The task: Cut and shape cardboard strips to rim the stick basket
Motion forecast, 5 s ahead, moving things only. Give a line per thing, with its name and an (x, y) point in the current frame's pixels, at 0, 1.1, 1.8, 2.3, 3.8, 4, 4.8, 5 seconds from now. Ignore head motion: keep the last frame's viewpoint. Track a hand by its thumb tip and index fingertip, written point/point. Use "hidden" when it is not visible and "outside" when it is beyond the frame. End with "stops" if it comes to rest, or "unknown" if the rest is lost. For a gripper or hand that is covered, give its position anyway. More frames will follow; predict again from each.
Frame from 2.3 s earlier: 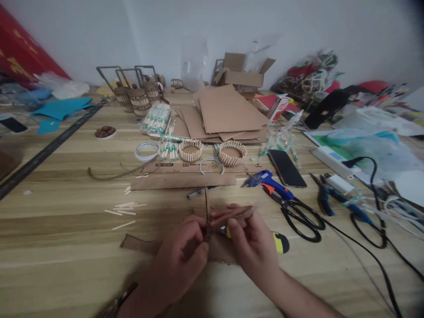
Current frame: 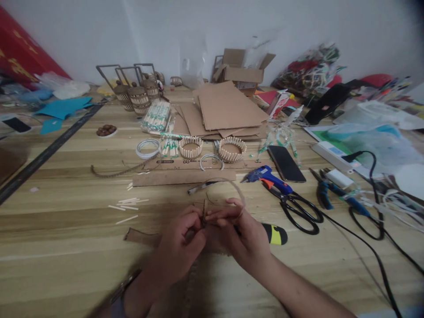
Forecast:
yellow and black utility knife: (270, 233) (270, 233) (270, 233) (270, 233) (270, 233) (270, 233) (246, 226) (245, 223)
L-shaped cardboard piece: (213, 245) (213, 245) (213, 245) (213, 245) (213, 245) (213, 245) (212, 236) (209, 231)
narrow corrugated cardboard strip: (202, 226) (200, 233) (203, 226) (209, 218) (179, 203) (147, 160) (141, 172) (141, 172)
thin curled cardboard paper strip: (232, 184) (229, 172) (230, 177) (209, 184) (89, 173) (90, 175) (175, 202) (169, 201)
left hand: (204, 229)/(197, 240) (204, 223)/(199, 233) (200, 227)/(196, 236) (208, 219)/(206, 228) (90, 195)/(96, 189) (88, 206)/(100, 198) (188, 246)/(193, 235) (183, 239)/(189, 235)
right hand: (220, 217)/(214, 221) (213, 221)/(210, 220) (220, 209)/(217, 212) (212, 222)/(212, 224) (172, 198)/(182, 211) (168, 167)/(167, 163) (252, 233)/(244, 218) (251, 228)/(243, 214)

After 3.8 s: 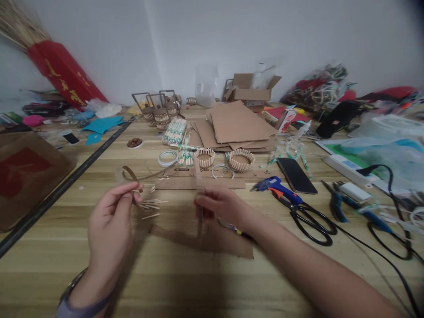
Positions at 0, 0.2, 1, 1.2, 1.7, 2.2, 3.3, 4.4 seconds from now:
yellow and black utility knife: (233, 229) (233, 229) (255, 230) (254, 226) (256, 221) (255, 217) (248, 259) (245, 264)
L-shaped cardboard piece: (222, 237) (222, 237) (223, 237) (220, 232) (220, 223) (215, 217) (211, 209) (187, 207)
narrow corrugated cardboard strip: (199, 196) (174, 165) (169, 174) stops
thin curled cardboard paper strip: (131, 174) (132, 175) (189, 206) (184, 204) (181, 193) (181, 195) (186, 171) (188, 170)
left hand: (134, 189)/(137, 185) (132, 197)/(139, 192) (201, 246)/(206, 237) (197, 240)/(201, 237) (201, 233)/(204, 224) (191, 227)/(190, 234) (193, 216)/(192, 212) (223, 223)/(224, 224)
right hand: (190, 197)/(198, 209) (187, 172)/(186, 170) (262, 239)/(253, 225) (260, 234)/(253, 220) (261, 229)/(255, 216) (258, 225)/(252, 212) (259, 267)/(245, 248) (245, 227)/(243, 229)

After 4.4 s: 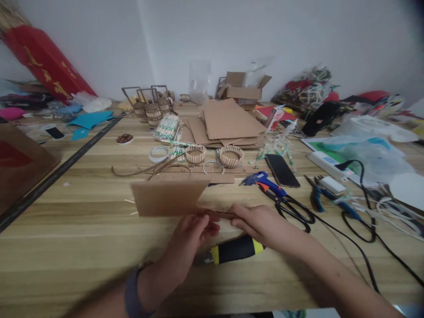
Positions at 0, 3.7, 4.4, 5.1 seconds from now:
L-shaped cardboard piece: (176, 200) hidden (194, 217) (194, 217)
wide straight cardboard strip: (209, 178) (200, 177) (212, 171) (214, 196)
left hand: (210, 214)/(211, 216) (176, 185)/(181, 180) (177, 183)/(179, 178) (158, 196)/(162, 189)

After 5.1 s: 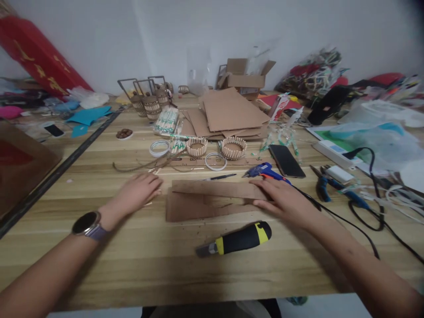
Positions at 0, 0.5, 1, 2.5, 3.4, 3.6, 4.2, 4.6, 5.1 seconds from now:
wide straight cardboard strip: (217, 189) (216, 204) (212, 196) stops
left hand: (161, 190)/(165, 183) (181, 220)/(190, 200) (175, 197)/(183, 191) (176, 200)/(185, 193) (172, 205)/(181, 196) (172, 206)/(180, 197) (172, 205)/(181, 197) (171, 206)/(182, 199) (172, 206)/(182, 200)
right hand: (251, 201)/(247, 184) (246, 212)/(239, 197) (243, 197)/(235, 185) (253, 197)/(243, 188) stops

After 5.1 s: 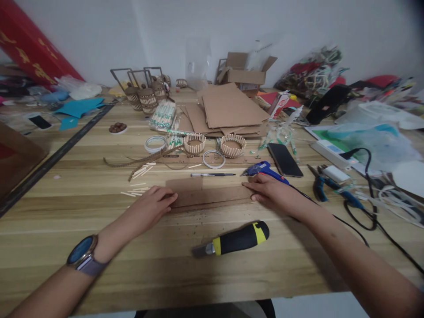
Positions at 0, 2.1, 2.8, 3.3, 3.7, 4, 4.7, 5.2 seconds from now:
wide straight cardboard strip: (211, 195) (226, 193) stops
black and clear pen: (213, 175) (267, 210) (265, 208) (296, 197) (245, 198) (243, 199) (311, 192) (270, 193)
left hand: (168, 204)/(179, 198) (201, 204)/(228, 194) unknown
right hand: (252, 195)/(240, 186) (252, 195)/(250, 196) (253, 195)/(251, 200) (259, 180)/(249, 176) (221, 201)/(223, 203) (219, 202)/(220, 204) (271, 193)/(274, 197) (247, 195)/(248, 199)

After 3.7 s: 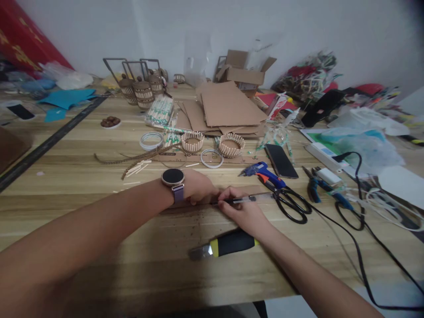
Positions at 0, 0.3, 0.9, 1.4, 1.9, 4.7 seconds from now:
black and clear pen: (244, 199) (242, 200) (309, 194) (268, 195) (280, 212) (199, 219)
left hand: (205, 207)/(205, 200) (203, 206)/(208, 199) (190, 196)/(225, 195) (190, 196)/(223, 195) unknown
right hand: (219, 202)/(221, 203) (217, 203)/(218, 204) (269, 194)/(271, 198) (245, 196)/(246, 200) (253, 193)/(250, 191) (175, 216)/(173, 215)

